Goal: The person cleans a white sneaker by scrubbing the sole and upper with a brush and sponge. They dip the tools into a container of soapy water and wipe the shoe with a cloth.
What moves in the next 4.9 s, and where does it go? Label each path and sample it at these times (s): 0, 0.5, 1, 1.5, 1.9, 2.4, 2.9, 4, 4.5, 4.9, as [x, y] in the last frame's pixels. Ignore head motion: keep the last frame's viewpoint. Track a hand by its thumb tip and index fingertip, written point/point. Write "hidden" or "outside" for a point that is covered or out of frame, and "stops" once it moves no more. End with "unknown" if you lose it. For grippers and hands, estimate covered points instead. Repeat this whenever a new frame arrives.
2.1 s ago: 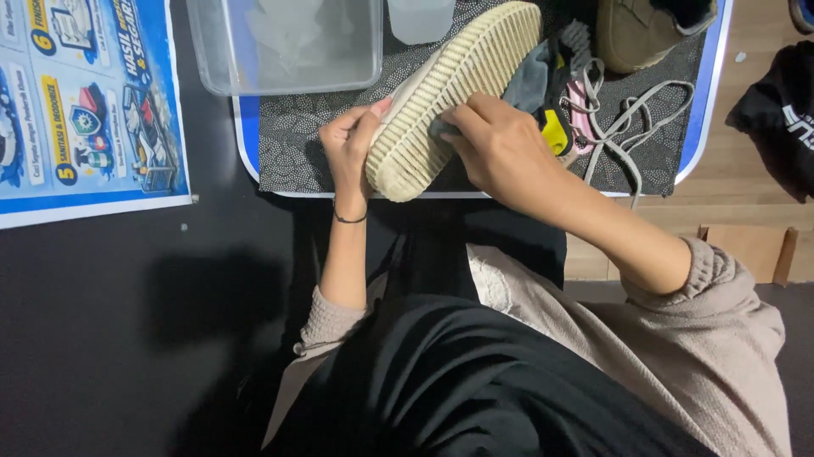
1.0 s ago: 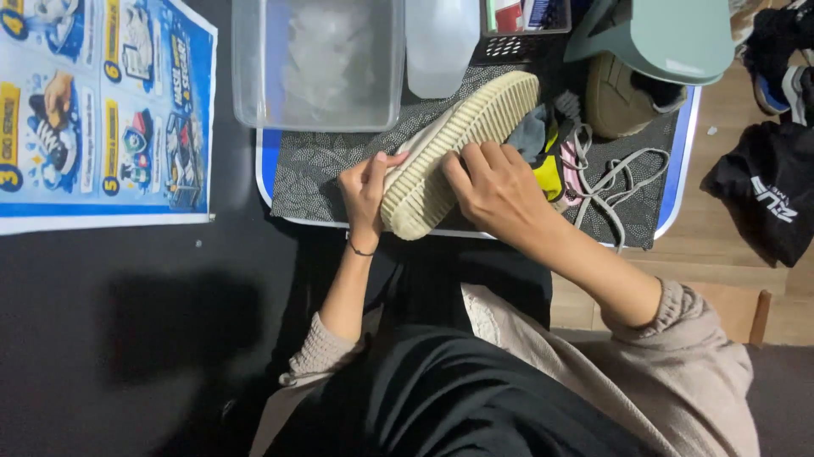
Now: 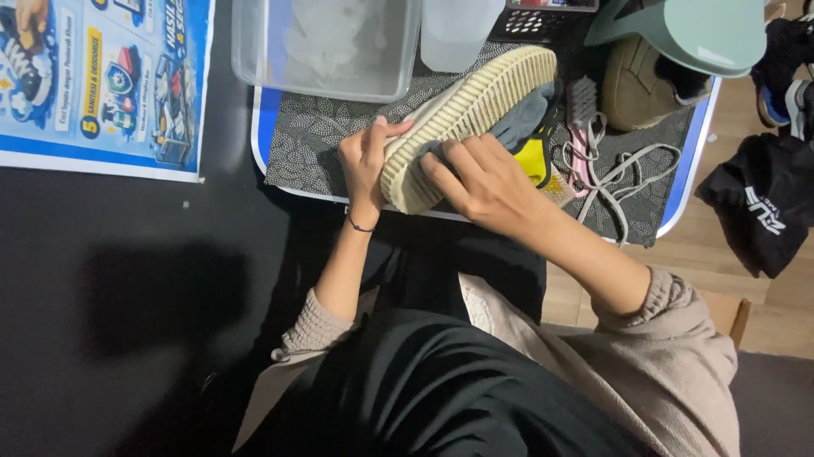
grey and yellow cloth: [527, 135] [530, 128] [529, 124] [546, 105] [500, 108] [503, 107] [549, 95] [512, 142] [539, 111] [538, 143]
right hand: [431, 164]/[431, 161] [442, 159]/[427, 151] [452, 155]/[438, 152] [485, 124]/[476, 118] [492, 106]/[490, 96] [502, 118]/[485, 113] [491, 111]/[483, 105] [499, 120]/[499, 114] [464, 146]/[464, 147] [537, 77]/[533, 72]

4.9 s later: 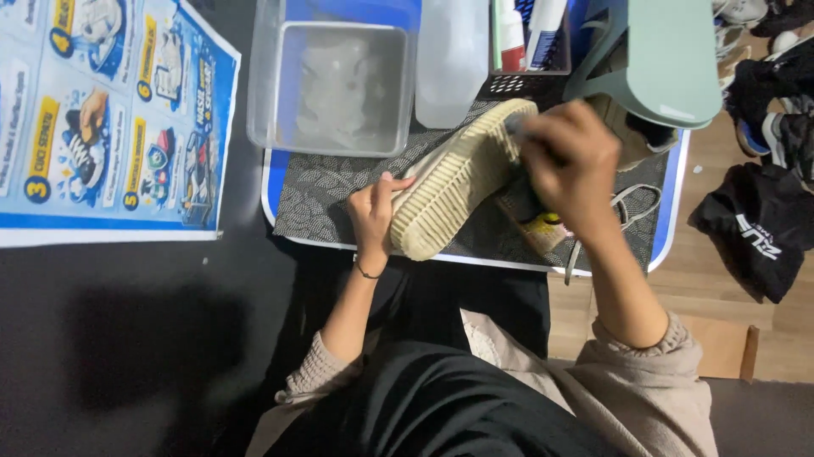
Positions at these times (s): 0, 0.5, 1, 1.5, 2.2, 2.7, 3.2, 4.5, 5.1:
white sneaker with ribbed cream sole: [458, 178] [456, 177] [457, 175] [454, 171] [458, 177] [466, 175] [463, 184] [483, 182] [478, 180]
grey and yellow cloth: [527, 190] [512, 136] [502, 132] [491, 148] [509, 122] [570, 149] [495, 143] [659, 203] [677, 203]
wooden scrub brush: [544, 236] [544, 236] [544, 236] [544, 236] [544, 236] [544, 236] [544, 236] [544, 236] [542, 212]
left hand: [387, 174]/[412, 182] [384, 172]/[411, 181] [380, 170]/[407, 178] [376, 168]/[402, 173] [384, 170]/[408, 176] [390, 175]/[414, 182] [400, 182]/[422, 190] [431, 201]/[427, 166] [427, 205]/[414, 162]
right hand: [521, 134]/[517, 131] [501, 144]/[490, 145] [500, 141]/[491, 143] [495, 151]/[488, 146] [514, 128]/[489, 119] [588, 97]/[578, 77] [495, 159]/[487, 159] [671, 199]/[685, 171] [527, 244]/[559, 220]

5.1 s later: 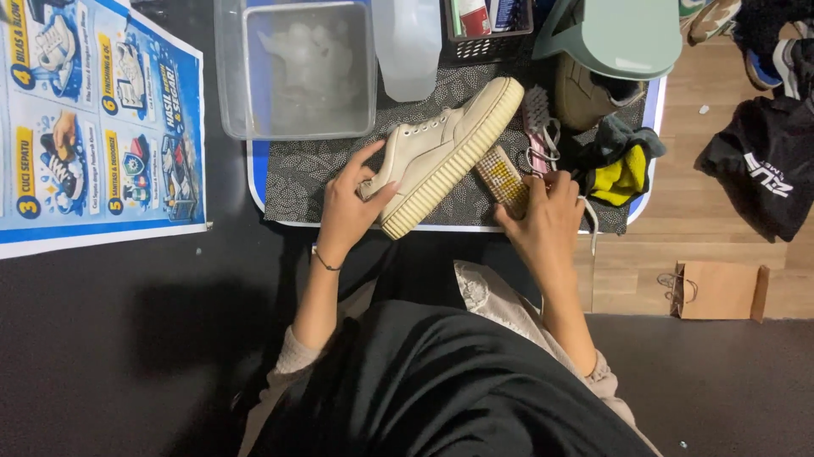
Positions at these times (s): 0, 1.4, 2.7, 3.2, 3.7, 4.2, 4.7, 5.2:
white sneaker with ribbed cream sole: [443, 155] [419, 198] [383, 197] [400, 200] [402, 208] [389, 202] [383, 196] [385, 190]
wooden scrub brush: [504, 180] [579, 190] [456, 124] [474, 117] [482, 133] [474, 132] [477, 130] [493, 121]
left hand: [396, 183]/[380, 142] [428, 224]/[391, 212] [443, 200]/[426, 218] [471, 196]/[453, 213] [462, 210]/[446, 224] [457, 210]/[444, 220] [451, 207]/[440, 214] [439, 195]/[426, 223]
right hand: [501, 210]/[529, 185] [598, 216]/[569, 157] [453, 134]/[446, 115] [466, 132]/[458, 117] [472, 145]/[464, 132] [473, 137]/[462, 127] [470, 136]/[461, 122] [489, 119]/[483, 100]

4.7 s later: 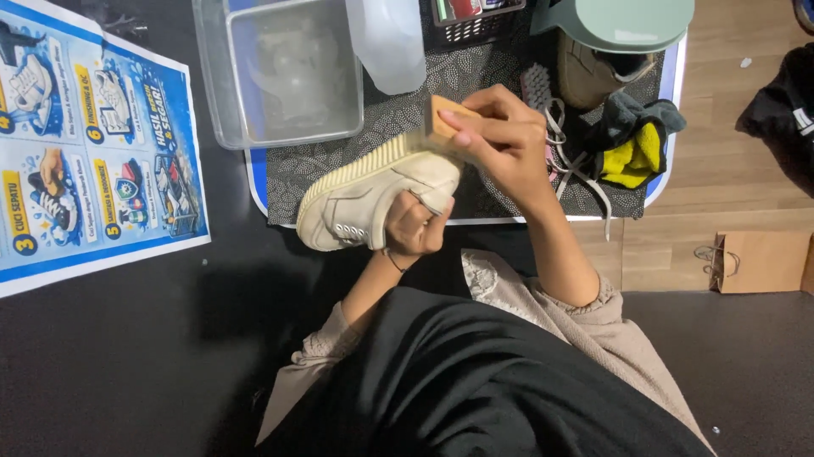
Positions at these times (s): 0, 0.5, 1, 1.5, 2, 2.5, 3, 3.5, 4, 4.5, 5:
white sneaker with ribbed cream sole: [374, 193] [376, 187] [363, 184] [366, 182] [366, 185] [364, 192] [375, 200] [378, 198] [374, 192] [369, 190] [361, 180]
wooden scrub brush: [453, 124] [471, 113] [443, 124] [446, 119] [444, 117] [443, 116] [434, 122] [431, 120] [435, 121] stops
left hand: [445, 200]/[435, 208] [431, 189]/[421, 218] [423, 185]/[412, 216] [425, 187]/[407, 214] [421, 198]/[399, 220] [407, 216]/[380, 228] [432, 204]/[437, 218] [438, 191]/[437, 215] [439, 187]/[432, 216] [423, 185]/[423, 215] [414, 198]/[392, 220]
right hand: [457, 125]/[447, 111] [478, 105]/[471, 84] [453, 130]/[444, 103] [458, 130]/[449, 104] [461, 127]/[452, 100] [458, 116]/[446, 92] [437, 142]/[426, 126] [433, 135]/[422, 118] [435, 137]/[434, 129] [439, 130]/[432, 117] [457, 128]/[447, 98]

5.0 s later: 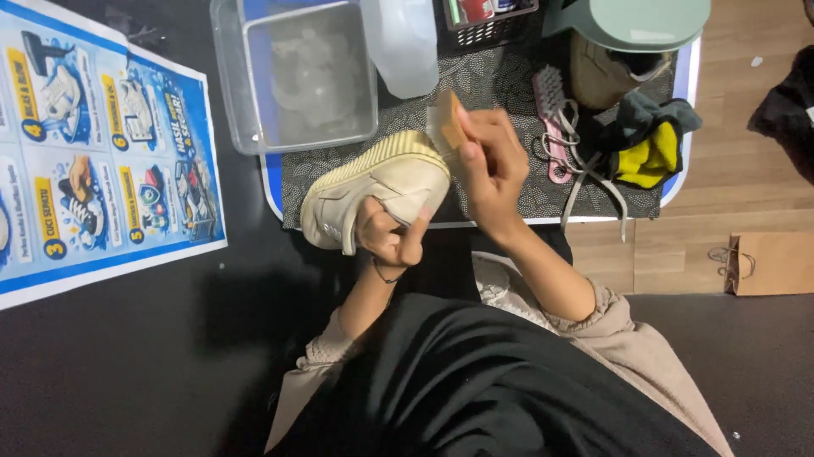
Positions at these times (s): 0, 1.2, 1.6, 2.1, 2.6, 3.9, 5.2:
white sneaker with ribbed cream sole: [373, 188] [364, 181] [359, 179] [369, 183] [375, 193] [366, 204] [382, 194]
wooden scrub brush: [449, 124] [428, 101] [411, 115] [416, 105] [416, 114] [438, 128] [426, 119]
left hand: [425, 205]/[404, 227] [399, 203]/[376, 217] [386, 203]/[368, 209] [406, 201]/[382, 211] [423, 213]/[401, 229] [366, 239]/[329, 233] [430, 227]/[402, 236]
right hand: [468, 135]/[457, 106] [442, 118]/[435, 97] [431, 133]/[425, 111] [420, 108]/[413, 100] [420, 113]/[413, 93] [453, 158]/[447, 100] [435, 122]/[418, 77]

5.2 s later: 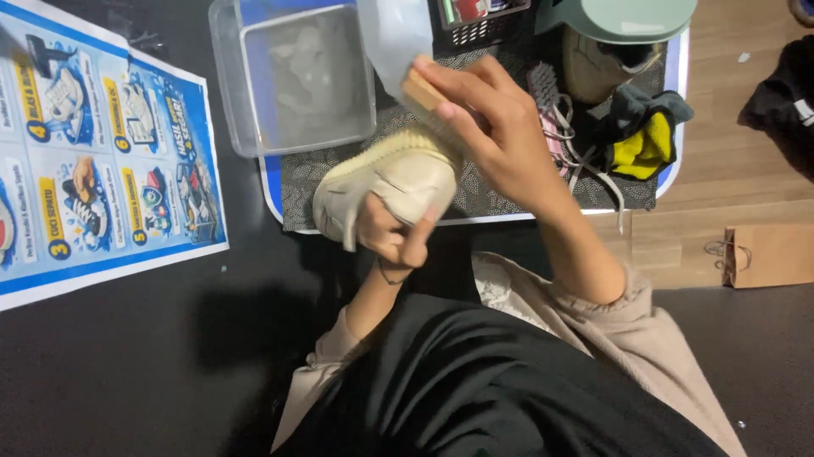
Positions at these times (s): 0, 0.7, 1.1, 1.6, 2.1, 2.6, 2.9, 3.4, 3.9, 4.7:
white sneaker with ribbed cream sole: [384, 183] [325, 240] [337, 233] [338, 228] [340, 228] [342, 233] [337, 234] [340, 235] [328, 230] [336, 234]
wooden scrub brush: [429, 102] [303, 85] [310, 88] [259, 57] [260, 44] [328, 99] [348, 101] [351, 102] [344, 105] [358, 109]
left hand: [432, 216]/[404, 225] [369, 265]/[380, 272] [379, 266]/[390, 264] [379, 259]/[393, 258] [384, 255]/[398, 254] [392, 256]/[406, 255] [391, 257]/[402, 260] [391, 255]/[397, 264] [394, 271]/[395, 277] [388, 283]/[387, 281]
right hand: [438, 104]/[420, 59] [316, 67]/[314, 66] [337, 82]/[321, 73] [307, 90]/[280, 57] [295, 83]/[285, 41] [342, 126]/[329, 81] [355, 128]/[365, 83] [356, 118]/[360, 90] [366, 122]/[352, 99] [372, 125]/[380, 116]

